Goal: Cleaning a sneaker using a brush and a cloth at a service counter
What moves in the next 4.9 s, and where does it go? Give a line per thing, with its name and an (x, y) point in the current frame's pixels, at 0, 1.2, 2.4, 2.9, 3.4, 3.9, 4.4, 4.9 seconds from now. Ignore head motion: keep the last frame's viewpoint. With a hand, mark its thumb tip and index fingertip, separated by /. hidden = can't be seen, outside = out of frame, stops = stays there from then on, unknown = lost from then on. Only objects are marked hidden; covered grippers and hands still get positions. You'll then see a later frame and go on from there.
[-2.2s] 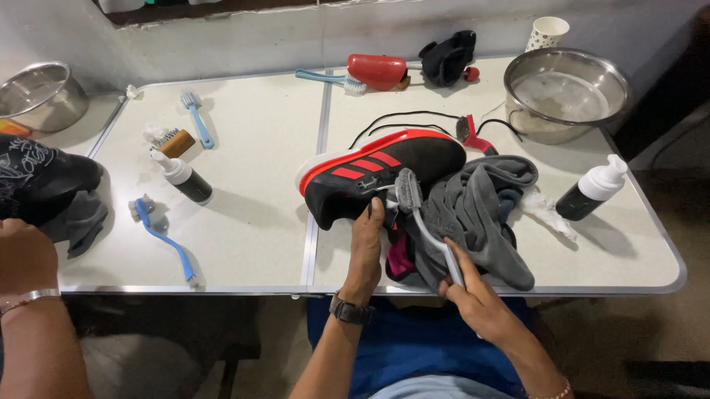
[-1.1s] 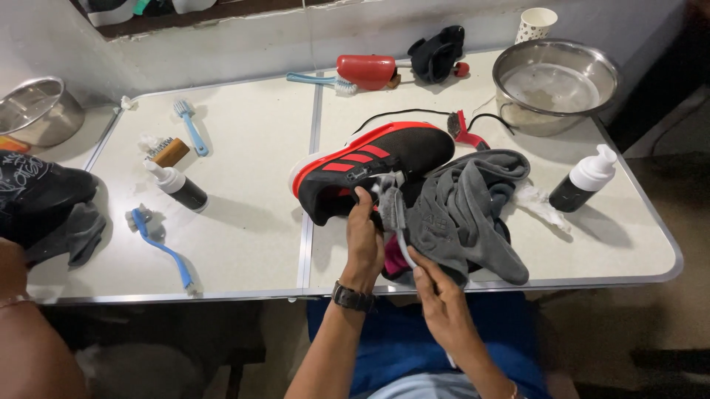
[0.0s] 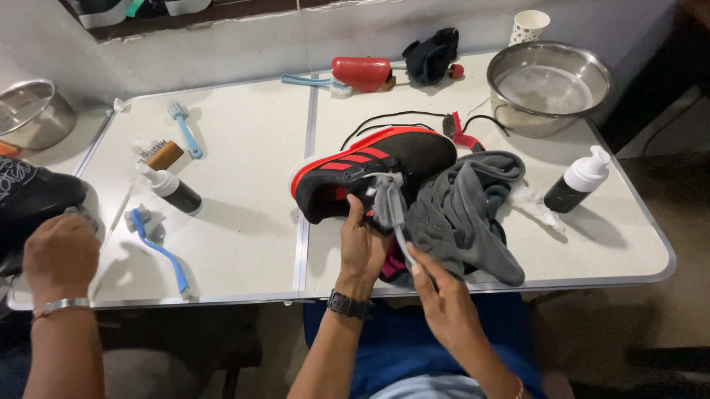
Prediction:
grey long-handled brush: (412, 262) (426, 237) (428, 244) (409, 259) (420, 236) (402, 242) (409, 248) (400, 229)
left hand: (351, 193)/(386, 181) (353, 197)/(384, 178) (346, 198)/(374, 178) (346, 196)/(379, 181) (345, 190)/(375, 174) (347, 202)/(373, 184) (371, 218)/(359, 176) (374, 215)/(359, 177)
right hand: (415, 268)/(406, 246) (430, 244)/(422, 225) (434, 253)/(426, 232) (416, 272)/(407, 245) (431, 247)/(417, 225) (409, 258)/(400, 235) (420, 264)/(411, 242) (407, 242)/(398, 219)

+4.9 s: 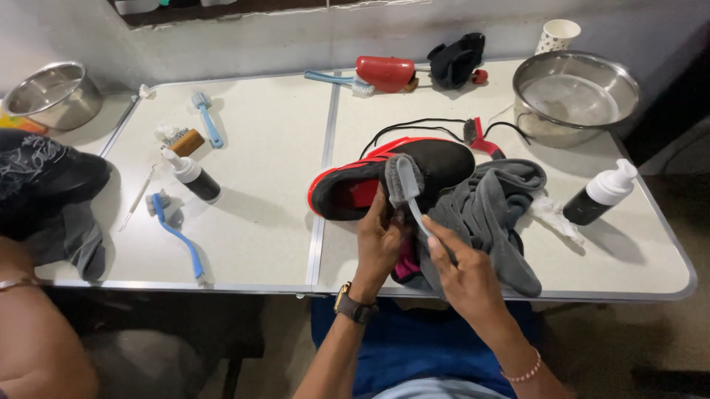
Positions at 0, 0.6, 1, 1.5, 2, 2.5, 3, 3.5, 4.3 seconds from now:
grey long-handled brush: (425, 229) (424, 246) (424, 244) (428, 246) (435, 229) (433, 228) (433, 249) (438, 267) (447, 260)
left hand: (399, 214)/(387, 176) (406, 218)/(397, 180) (403, 213)/(385, 173) (399, 216)/(388, 187) (402, 211)/(403, 198) (401, 201)/(403, 195) (387, 188)/(402, 202) (389, 196)/(398, 212) (394, 220)/(402, 225)
right hand: (432, 242)/(423, 220) (434, 264)/(424, 238) (430, 255)/(417, 231) (435, 244)/(422, 221) (442, 241)/(436, 221) (436, 241)/(432, 219) (438, 269)/(433, 239) (444, 281)/(436, 256) (458, 275)/(447, 251)

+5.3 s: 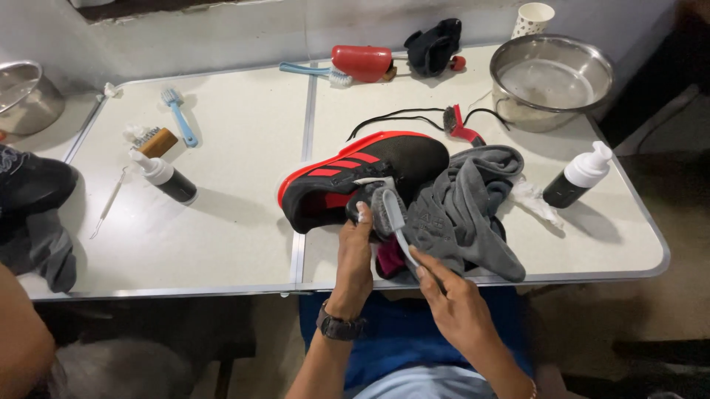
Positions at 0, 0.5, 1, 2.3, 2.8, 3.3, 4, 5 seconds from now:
grey long-handled brush: (410, 257) (414, 236) (409, 232) (402, 257) (404, 253) (398, 242) (400, 240) (422, 220)
left hand: (361, 203)/(379, 200) (362, 208)/(380, 227) (355, 205)/(385, 206) (376, 242)/(384, 228) (375, 251)/(378, 235) (377, 241)/(380, 232) (388, 239)/(376, 243) (365, 210)/(371, 231)
right hand: (420, 272)/(409, 249) (421, 251)/(414, 229) (417, 247)/(411, 225) (414, 278)/(403, 252) (415, 272)/(405, 244) (403, 260)/(397, 234) (411, 257)/(401, 233) (437, 235)/(424, 215)

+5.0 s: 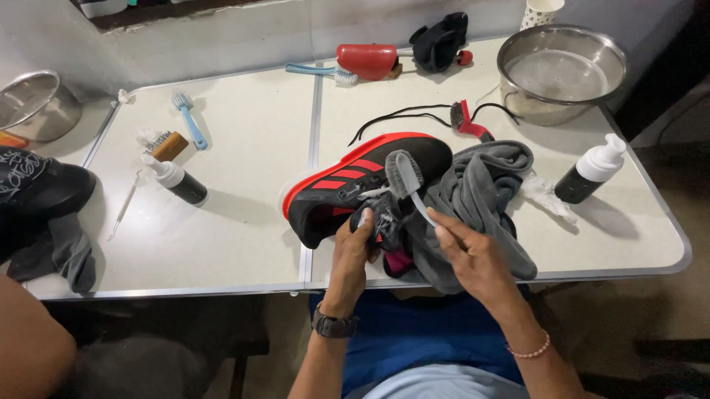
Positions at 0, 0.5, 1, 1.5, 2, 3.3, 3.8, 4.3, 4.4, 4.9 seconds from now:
grey long-handled brush: (428, 218) (428, 234) (433, 243) (411, 227) (393, 238) (406, 232) (403, 231) (423, 215) (416, 233) (414, 250)
left hand: (370, 209)/(376, 230) (364, 205)/(375, 226) (415, 222)/(371, 237) (368, 164)/(368, 190) (356, 150)/(369, 198) (364, 165)/(375, 199) (363, 171)/(377, 203) (362, 174)/(374, 202) (361, 170)/(367, 211) (365, 172)/(367, 213)
right hand: (443, 233)/(430, 213) (434, 249)/(427, 225) (439, 252)/(431, 232) (417, 230)/(407, 209) (396, 249)/(392, 226) (414, 249)/(405, 225) (412, 248)/(405, 220) (429, 226)/(421, 202) (417, 246)/(415, 221) (418, 268)/(415, 241)

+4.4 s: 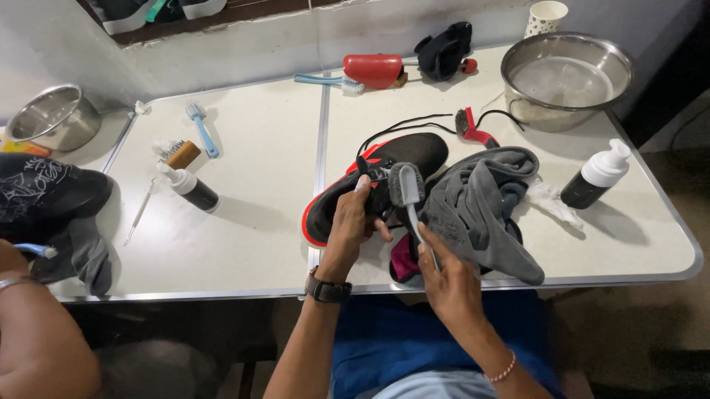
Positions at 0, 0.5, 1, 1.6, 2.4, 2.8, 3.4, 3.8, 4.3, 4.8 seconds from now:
grey long-handled brush: (420, 237) (419, 254) (423, 268) (429, 237) (427, 254) (422, 275) (420, 260) (409, 265) (414, 250) (420, 258)
left hand: (366, 176)/(373, 216) (371, 178)/(373, 217) (370, 180)/(375, 222) (371, 189)/(381, 224) (391, 198)/(386, 240) (371, 196)/(393, 186) (362, 201)/(388, 203) (354, 201)/(386, 188) (354, 205)/(395, 196) (351, 196)/(382, 201)
right hand: (422, 250)/(420, 226) (423, 271)/(420, 245) (431, 282)/(421, 258) (435, 253)/(429, 231) (434, 264)/(426, 244) (431, 288)/(421, 264) (426, 276)/(420, 251) (417, 286)/(407, 257) (422, 267)/(416, 241) (424, 271)/(420, 248)

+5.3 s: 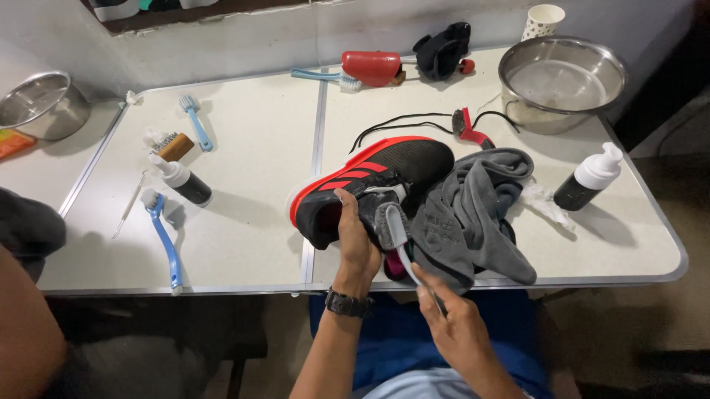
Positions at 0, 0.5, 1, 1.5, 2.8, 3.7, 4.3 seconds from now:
grey long-handled brush: (413, 275) (421, 253) (414, 273) (414, 259) (419, 264) (424, 242) (405, 246)
left hand: (337, 187)/(371, 178) (337, 189)/(372, 173) (334, 188)/(364, 174) (329, 186)/(361, 173) (330, 194)/(359, 177) (332, 191)/(370, 174) (328, 196)/(385, 185)
right hand: (421, 291)/(412, 267) (425, 264)/(420, 243) (421, 288)/(416, 266) (421, 277)/(416, 252) (423, 277)/(417, 252) (431, 256)/(422, 234) (416, 264)/(406, 242)

